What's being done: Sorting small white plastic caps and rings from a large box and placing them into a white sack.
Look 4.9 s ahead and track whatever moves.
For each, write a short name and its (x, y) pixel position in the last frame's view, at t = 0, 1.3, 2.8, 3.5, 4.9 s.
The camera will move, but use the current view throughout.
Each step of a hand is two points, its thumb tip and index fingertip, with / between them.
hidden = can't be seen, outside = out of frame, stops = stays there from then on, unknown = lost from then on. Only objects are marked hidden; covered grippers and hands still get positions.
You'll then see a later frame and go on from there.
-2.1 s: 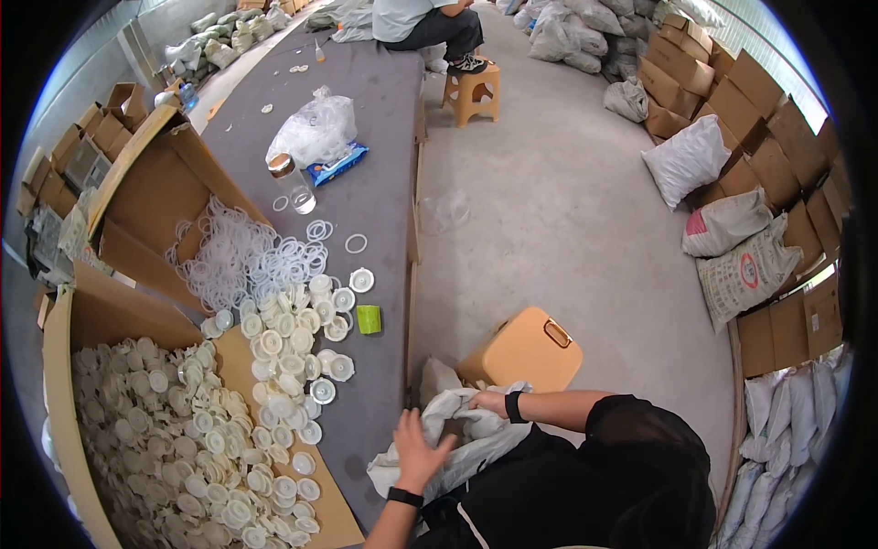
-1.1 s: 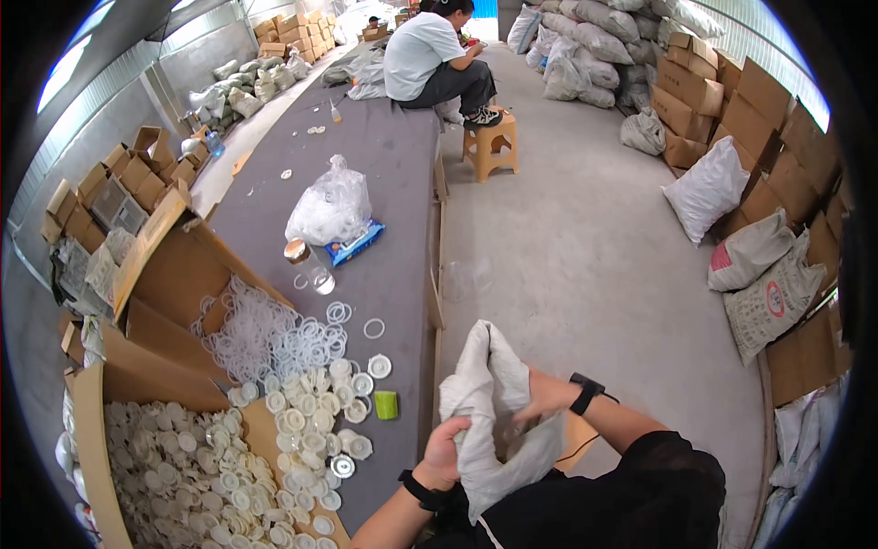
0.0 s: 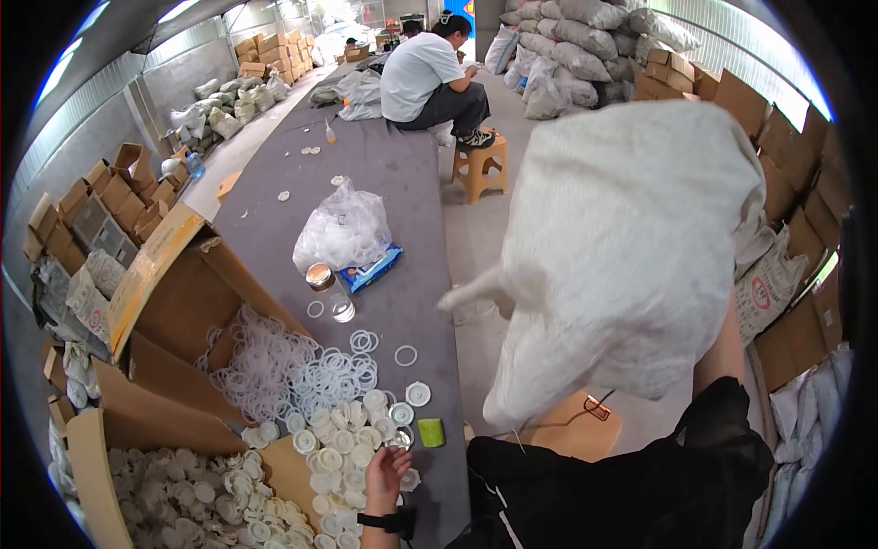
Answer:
white woven sack: (617, 254) hidden hidden hidden (366, 228)
clear bottle with copper lid: (332, 292) (329, 287) (255, 259) stops
left hand: (381, 450)/(396, 450) (356, 305)/(322, 311) (277, 275)/(261, 292) (308, 315)/(310, 319) (334, 262)/(337, 260)

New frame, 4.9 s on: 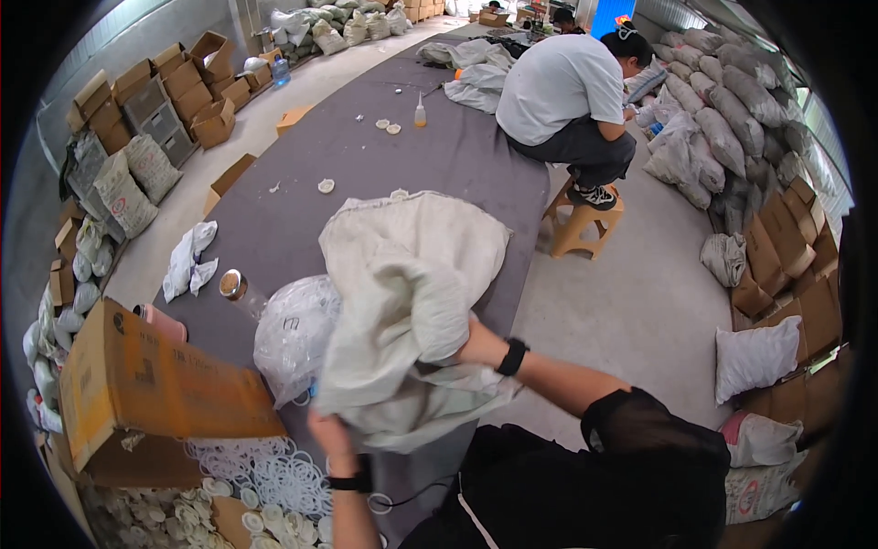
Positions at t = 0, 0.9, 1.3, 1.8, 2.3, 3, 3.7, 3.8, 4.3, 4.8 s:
white woven sack: (405, 309) (386, 340) stops
white plastic cap: (374, 541) (374, 541) (374, 541) (379, 539) (370, 527) (386, 422) stops
white plastic cap: hidden hidden (348, 548) (348, 548) (360, 532) (354, 484) (373, 443) stops
handful of white plastic caps: hidden hidden hidden hidden hidden hidden hidden (330, 534) (327, 524) (340, 514)
left hand: (328, 399)/(336, 391) (327, 510)/(333, 519) outside outside (350, 547)/(355, 543) (351, 503)/(339, 484) (326, 539)/(312, 529) (324, 541)/(310, 531) outside (290, 524)/(271, 513)
right hand: (431, 350)/(427, 319) (405, 491)/(395, 488) (395, 534)/(381, 522) (379, 531)/(378, 526) (369, 524)/(360, 522) (397, 473)/(395, 470) (356, 510)/(359, 515) (341, 520)/(345, 521) (324, 523)/(322, 523) (338, 510)/(330, 513)

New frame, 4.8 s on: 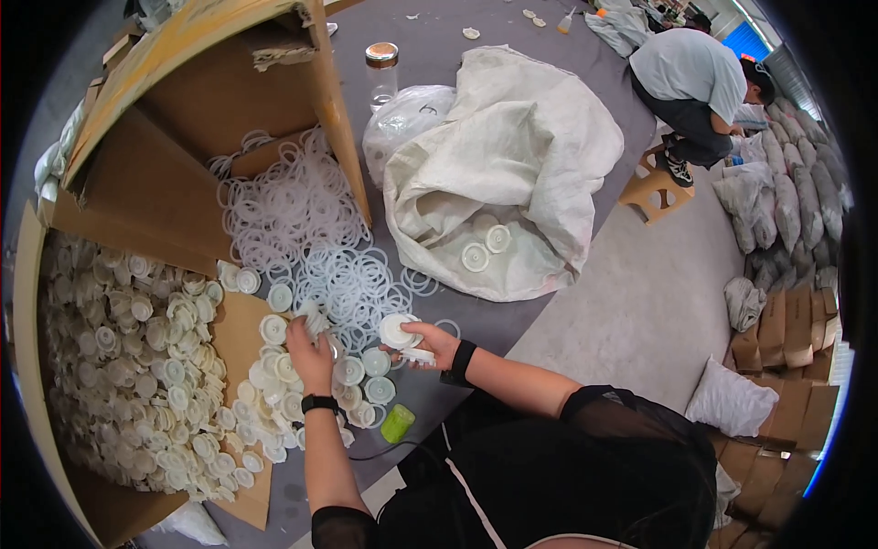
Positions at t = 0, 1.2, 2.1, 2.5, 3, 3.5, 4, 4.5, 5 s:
handful of white plastic caps: (401, 334) (483, 276) (497, 239) (497, 239) (497, 239) (497, 239) hidden hidden hidden
white plastic cap: (314, 323) (432, 263) (471, 240) stops
white plastic cap: hidden hidden (377, 360) (368, 357) (370, 362) (381, 342) (499, 236) stops
white plastic cap: hidden hidden hidden hidden hidden hidden (367, 362) (374, 358) (411, 339)
left hand: (324, 337)/(308, 317) (436, 282)/(426, 269) (340, 357)/(317, 338) (348, 358)/(327, 332) (341, 360)/(308, 344) (368, 364)/(362, 365) (377, 372)/(355, 351) (376, 370)/(360, 348) (397, 377)/(387, 361)
right hand: (405, 326)/(386, 331) (507, 252)/(477, 253) (402, 354)/(396, 347) (382, 368)/(371, 348) (373, 360)/(379, 345) (393, 327)/(384, 335) (429, 316)/(420, 319) (386, 350)/(383, 354) (416, 338)/(417, 341)

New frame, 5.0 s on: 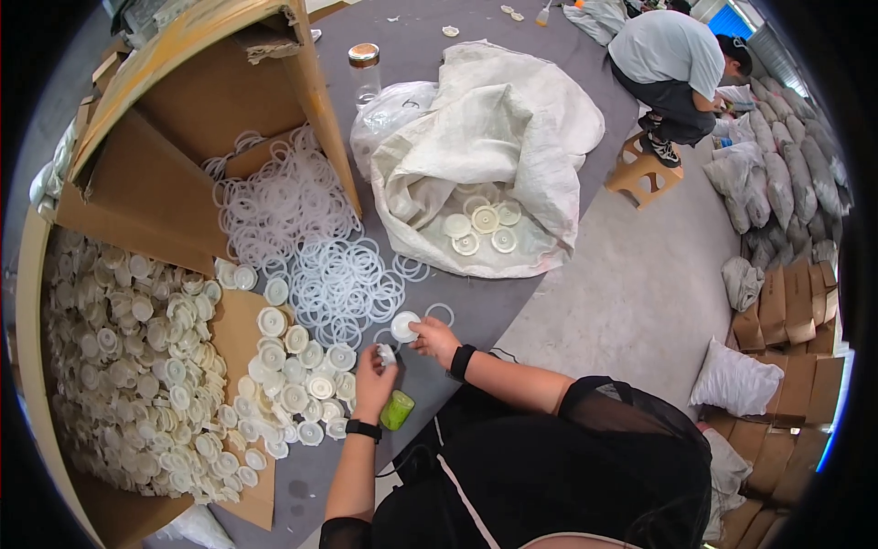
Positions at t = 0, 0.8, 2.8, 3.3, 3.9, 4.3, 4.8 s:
white plastic cap: (405, 327) (465, 233) hidden hidden hidden hidden hidden
white plastic cap: hidden hidden hidden (314, 384) (352, 380) (364, 377) (364, 377)
white plastic cap: hidden hidden hidden hidden hidden (338, 374) (351, 357)
left hand: (393, 364)/(382, 349) (350, 373)/(346, 364) (365, 409)/(359, 390) (335, 395)/(328, 394) (334, 387)/(314, 373) (326, 377)/(324, 367) (333, 359)/(329, 350)
right hand: (409, 325)/(410, 328) (486, 234)/(480, 229) (453, 266)/(440, 270) (399, 322)/(392, 331) (360, 360)/(360, 346) (359, 363)/(357, 319) (353, 362)/(351, 349)

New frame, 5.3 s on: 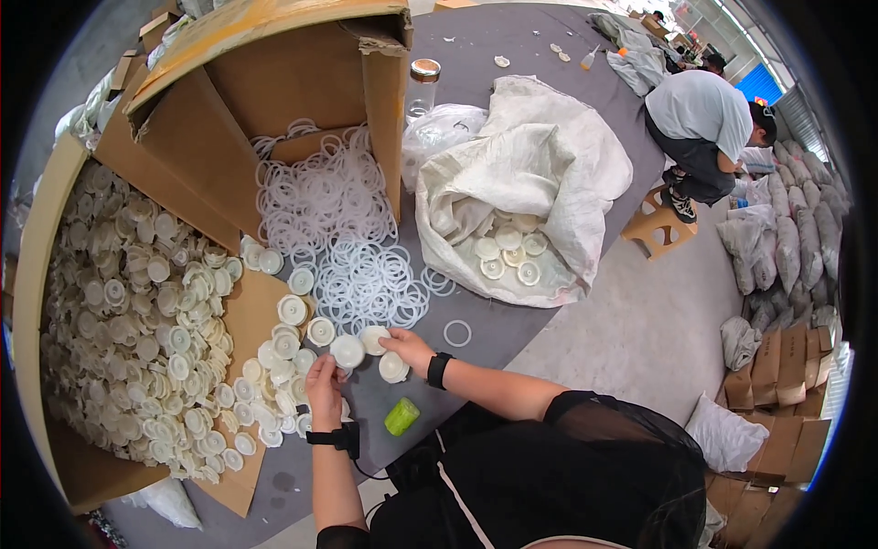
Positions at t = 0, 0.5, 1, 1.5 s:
white plastic cap: (394, 366) (391, 348) hidden hidden
white plastic cap: (375, 339) (378, 321) hidden hidden
white plastic cap: (321, 331) (321, 331) (317, 331) (379, 371)
left hand: (330, 358)/(333, 355) (365, 352)/(364, 345) (324, 345)/(318, 342) (351, 368)/(335, 355)
right hand: (376, 342)/(374, 339) (388, 319)/(378, 320) (538, 240)/(533, 243) (374, 362)/(371, 362)

